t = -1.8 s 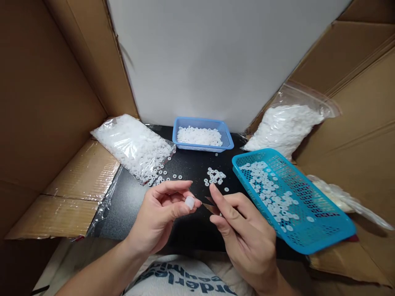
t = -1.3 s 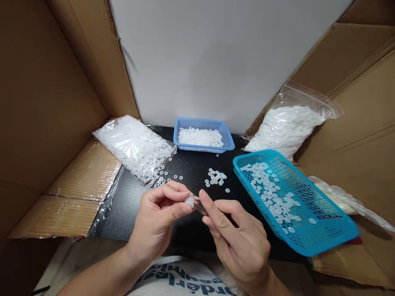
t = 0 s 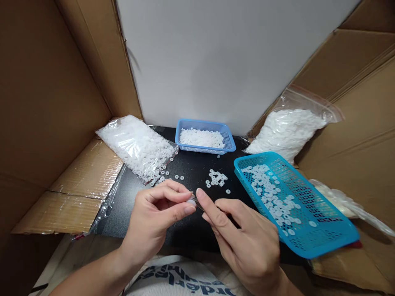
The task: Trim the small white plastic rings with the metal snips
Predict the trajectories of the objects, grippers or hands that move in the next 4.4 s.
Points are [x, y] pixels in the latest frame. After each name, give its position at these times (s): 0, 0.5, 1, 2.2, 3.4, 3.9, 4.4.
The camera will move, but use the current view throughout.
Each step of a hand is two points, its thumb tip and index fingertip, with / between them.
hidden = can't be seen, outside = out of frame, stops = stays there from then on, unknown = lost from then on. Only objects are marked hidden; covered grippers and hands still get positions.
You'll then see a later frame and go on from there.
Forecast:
metal snips: [199, 204] [199, 204] [207, 215] [214, 210] [200, 203] [199, 200] [190, 197]
stack of white plastic rings: [191, 203] [191, 205] [191, 205] [191, 204] [191, 204] [191, 203] [140, 195]
left hand: [198, 206]/[190, 201] [197, 209]/[191, 204] [199, 211]/[189, 197] [196, 209]/[190, 188] [194, 208]/[190, 208] [194, 205]/[190, 201] [144, 192]/[145, 184]
right hand: [209, 208]/[198, 184] [210, 212]/[197, 186] [214, 213]/[194, 193] [211, 201]/[201, 187] [207, 207]/[193, 188] [209, 201]/[193, 188] [189, 200]/[184, 196]

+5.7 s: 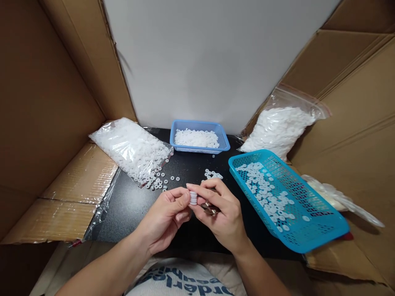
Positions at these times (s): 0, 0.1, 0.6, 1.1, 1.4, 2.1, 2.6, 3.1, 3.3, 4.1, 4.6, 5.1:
metal snips: [210, 209] [213, 211] [218, 212] [218, 210] [220, 211] [218, 210] [215, 208] [213, 207] [213, 208] [212, 207] [219, 209] [249, 197]
stack of white plastic rings: [193, 197] [195, 199] [198, 205] [199, 205] [201, 207] [196, 205] [195, 204] [192, 203] [192, 202] [191, 204] [196, 203] [226, 185]
left hand: [197, 191]/[198, 201] [201, 194]/[200, 202] [204, 197]/[207, 211] [203, 198]/[209, 206] [205, 200]/[205, 206] [200, 194]/[200, 193] [197, 194]/[197, 188] [194, 195]/[196, 183] [197, 196]/[195, 181] [194, 193]/[194, 178] [189, 173]/[193, 169] [212, 155]/[215, 144]
right hand: [193, 200]/[186, 186] [192, 202]/[189, 184] [193, 211]/[196, 202] [193, 211]/[196, 203] [195, 212]/[198, 201] [192, 210]/[193, 201] [190, 209]/[192, 202] [191, 205]/[192, 200] [189, 205]/[191, 198] [189, 207]/[190, 200] [193, 206]/[195, 197] [218, 190]/[224, 183]

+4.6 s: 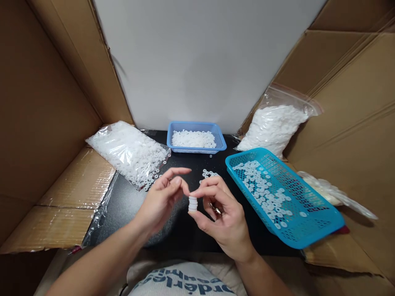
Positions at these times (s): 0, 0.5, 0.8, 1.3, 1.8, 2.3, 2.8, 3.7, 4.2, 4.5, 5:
metal snips: [215, 209] [244, 196] [233, 202] [216, 197] [202, 206] [198, 207] [199, 210] [198, 210] [197, 213] [196, 213] [244, 193]
stack of white plastic rings: [193, 204] [221, 185] [212, 190] [190, 196] [187, 205] [188, 205] [190, 208] [189, 214] [189, 213] [189, 214] [187, 207]
left hand: [185, 174]/[190, 171] [208, 156]/[211, 145] [214, 196]/[210, 180] [199, 198]/[195, 188] [195, 214]/[185, 203] [195, 213]/[183, 201] [198, 216]/[185, 204] [199, 223]/[186, 210] [198, 235]/[185, 199] [198, 238]/[185, 201] [196, 222]/[184, 191]
right hand: [190, 208]/[191, 199] [214, 190]/[220, 183] [208, 191]/[211, 187] [216, 204]/[214, 172] [212, 209]/[211, 190] [210, 207]/[203, 190] [211, 210]/[197, 191] [216, 218]/[197, 202] [218, 218]/[196, 203] [219, 218]/[195, 203] [225, 195]/[217, 180]

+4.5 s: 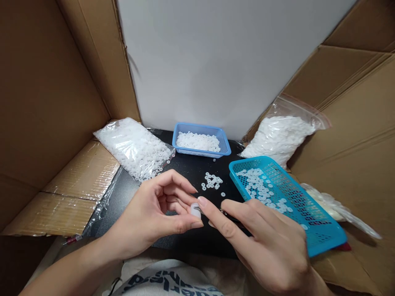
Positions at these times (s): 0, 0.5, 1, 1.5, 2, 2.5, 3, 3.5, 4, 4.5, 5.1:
metal snips: [202, 210] [252, 195] [219, 191] [214, 206] [206, 194] [201, 195] [199, 196] [198, 197] [206, 191] [214, 185] [212, 187]
stack of white plastic rings: [196, 210] [195, 203] [194, 199] [193, 195] [191, 192] [193, 193] [192, 197] [191, 198] [194, 197] [202, 197] [202, 196]
left hand: [203, 235]/[192, 198] [202, 219]/[194, 187] [197, 202]/[193, 187] [207, 206]/[201, 175] [199, 195]/[185, 191] [201, 198]/[188, 192] [200, 200]/[188, 194] [198, 201]/[189, 194] [198, 205]/[182, 161] [200, 202]/[194, 165] [202, 202]/[185, 158]
right hand: [226, 217]/[202, 201] [233, 195]/[225, 181] [193, 185]/[197, 188] [195, 201]/[186, 200] [214, 201]/[220, 182] [209, 200]/[213, 181] [209, 202]/[202, 181] [210, 202]/[196, 189] unknown

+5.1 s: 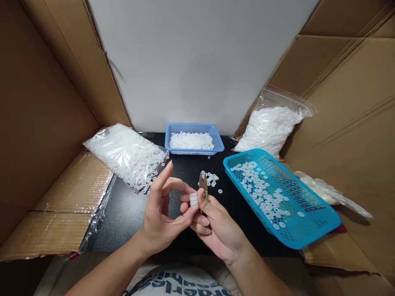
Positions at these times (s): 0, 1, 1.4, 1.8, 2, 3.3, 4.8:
metal snips: [204, 190] [201, 204] [214, 209] [177, 183] [178, 183] [200, 204] [219, 212]
stack of white plastic rings: hidden hidden hidden hidden hidden [187, 201] [199, 212]
left hand: [195, 206]/[172, 164] [179, 151]/[182, 150] [180, 163]/[179, 160] [172, 178]/[171, 175] [154, 181]/[157, 180] [191, 203]/[189, 184] [202, 206]/[203, 180]
right hand: [199, 187]/[183, 199] [203, 205]/[198, 197] [212, 205]/[207, 210] [172, 184]/[172, 180] [171, 182]/[173, 179] [184, 208]/[188, 203] [193, 217]/[196, 207]

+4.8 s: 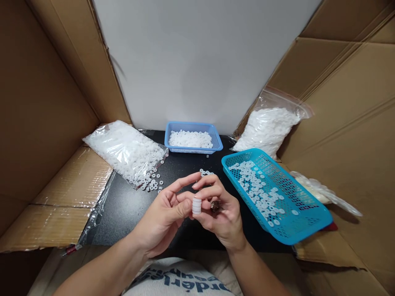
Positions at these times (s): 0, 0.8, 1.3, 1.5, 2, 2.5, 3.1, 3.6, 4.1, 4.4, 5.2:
metal snips: [215, 206] [210, 209] [206, 209] [210, 193] [193, 196] [192, 196] [224, 200] [208, 198] [206, 200] stops
stack of white plastic rings: [196, 206] [194, 210] [189, 198] [183, 195] [181, 198] [183, 200] [184, 197] [187, 199] [190, 201] [189, 204] [190, 207]
left hand: [200, 200]/[201, 176] [202, 202]/[206, 179] [196, 202]/[191, 186] [191, 195]/[188, 185] [185, 195]/[187, 189] [188, 195]/[188, 190] [191, 198]/[189, 188] [191, 194]/[193, 182] [193, 196]/[197, 183] [194, 200]/[195, 185] [196, 202]/[196, 189]
right hand: [190, 211]/[194, 202] [186, 215]/[192, 205] [191, 202]/[190, 194] [205, 200]/[195, 180] [202, 198]/[189, 179] [201, 199]/[188, 182] [196, 204]/[196, 181] [184, 203]/[185, 193] [182, 208]/[187, 198] [182, 211]/[188, 199] [182, 212]/[191, 202]

